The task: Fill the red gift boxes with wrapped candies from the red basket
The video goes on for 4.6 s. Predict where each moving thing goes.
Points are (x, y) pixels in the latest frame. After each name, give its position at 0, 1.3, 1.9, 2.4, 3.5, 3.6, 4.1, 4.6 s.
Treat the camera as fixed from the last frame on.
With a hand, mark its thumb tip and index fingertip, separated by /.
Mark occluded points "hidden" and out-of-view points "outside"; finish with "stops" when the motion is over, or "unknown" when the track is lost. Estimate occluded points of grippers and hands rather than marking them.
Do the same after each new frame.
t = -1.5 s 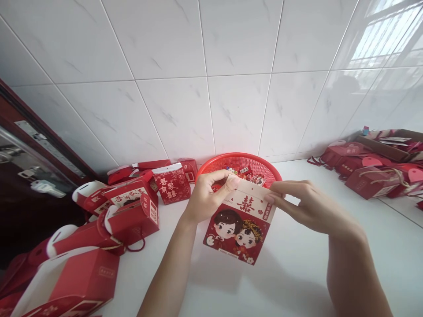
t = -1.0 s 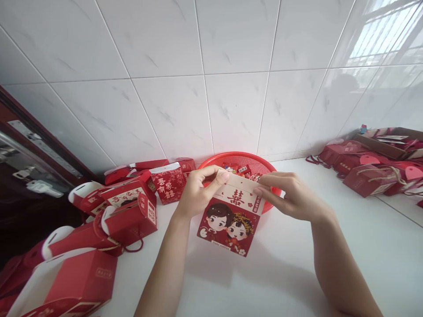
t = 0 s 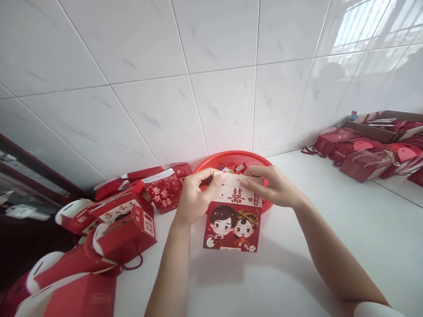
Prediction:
red gift box with cartoon wedding couple: (233, 214) (232, 212) (234, 215) (240, 218) (241, 219) (241, 219) (242, 219) (244, 219)
left hand: (226, 174)/(227, 184) (226, 173)/(225, 184) (229, 176)/(227, 187) (230, 180)/(230, 187) (229, 183)/(227, 195) (229, 184)/(226, 195) (227, 188)/(228, 195) (225, 188)/(224, 195)
right hand: (240, 181)/(259, 188) (238, 181)/(253, 189) (240, 184)/(261, 191) (243, 185)/(258, 194) (243, 185)/(262, 194) (242, 186)/(262, 194) (244, 186)/(266, 194) (247, 187)/(267, 197)

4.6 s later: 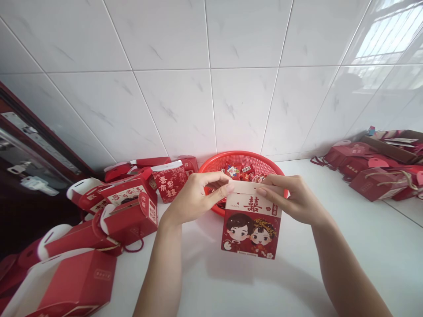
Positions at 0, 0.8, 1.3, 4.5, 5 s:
red gift box with cartoon wedding couple: (252, 220) (254, 223) (260, 224) (354, 189) (354, 189)
plain red gift box with oval cutout: hidden hidden hidden outside (224, 257)
left hand: (236, 187)/(234, 193) (238, 190)/(236, 197) (244, 192)/(239, 199) (134, 298)/(143, 284) (225, 218)/(231, 226)
right hand: (259, 188)/(277, 202) (259, 191)/(275, 203) (262, 193)/(284, 202) (231, 269)/(229, 277) (245, 226)/(234, 234)

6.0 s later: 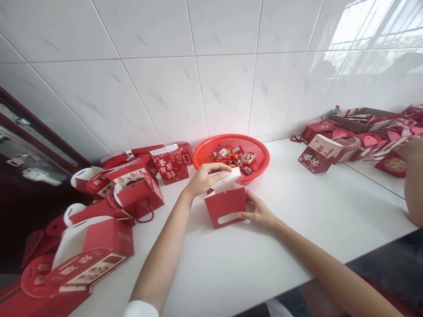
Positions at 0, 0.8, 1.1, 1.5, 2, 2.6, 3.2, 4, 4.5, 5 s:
plain red gift box with oval cutout: (225, 202) (222, 201) (222, 201) (221, 200) (219, 201) (219, 201) (212, 206) stops
left hand: (229, 172)/(231, 173) (226, 167)/(227, 172) (225, 168)/(226, 172) (223, 168)/(226, 172) (221, 170)/(224, 174) (222, 173)/(224, 175) (221, 145)/(223, 154) (234, 174)/(240, 162) (228, 185)/(232, 179) (230, 184)/(230, 182)
right hand: (236, 214)/(234, 194) (233, 213)/(233, 197) (233, 213)/(231, 197) (232, 212)/(231, 196) (230, 216)/(231, 197) (231, 218)/(231, 197) (231, 224)/(229, 202) stops

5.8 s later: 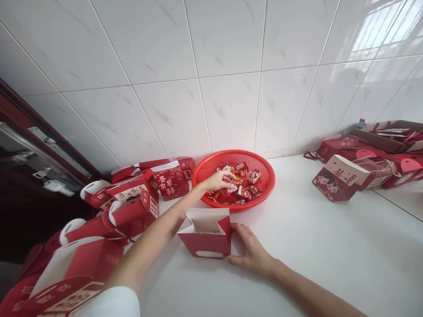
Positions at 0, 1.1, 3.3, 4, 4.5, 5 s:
left hand: (236, 187)/(236, 181) (237, 206)/(237, 199) (243, 203)/(247, 200) (241, 207)/(247, 203) (246, 201)/(239, 190) (249, 195)/(249, 190)

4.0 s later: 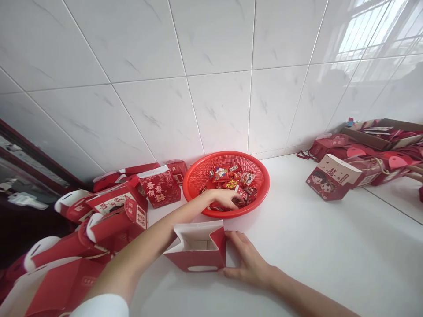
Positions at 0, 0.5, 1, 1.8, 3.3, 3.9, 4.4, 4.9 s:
handful of red and white wrapped candies: hidden hidden hidden (250, 195) (258, 198) (250, 196) (254, 199) (259, 197)
left hand: (236, 213)/(242, 207) (241, 207)/(233, 194) (243, 200)/(243, 194) (245, 194)/(246, 193) (244, 194)/(248, 182) (247, 205)/(246, 196) (245, 180)/(245, 190) (210, 189)/(211, 188)
right hand: (220, 275)/(219, 239) (220, 276)/(219, 238) (220, 276)/(219, 238) (256, 187)/(254, 191) (252, 197)/(255, 194) (247, 198)/(251, 191) (251, 197)/(255, 193) (261, 195)/(260, 189)

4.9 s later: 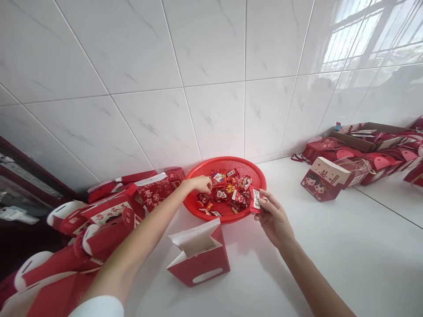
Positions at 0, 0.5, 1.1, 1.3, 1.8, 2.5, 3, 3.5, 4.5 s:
shiny red and gold wrapped candy: hidden hidden hidden hidden hidden hidden hidden (222, 206) (192, 214)
left hand: (208, 194)/(210, 193) (233, 194)/(236, 189) (239, 196)/(232, 198) (244, 194)/(237, 193) (241, 204)/(237, 195) (259, 186)/(256, 184) (226, 197)/(228, 194) (227, 204)/(227, 201) (188, 222)/(198, 206)
right hand: (258, 198)/(257, 192) (258, 200)/(257, 194) (254, 202)/(256, 194) (255, 202)/(257, 195) (259, 199)/(262, 196) (257, 199)/(260, 195) (261, 198)/(263, 196) (260, 198)/(262, 198) (254, 205)/(259, 203)

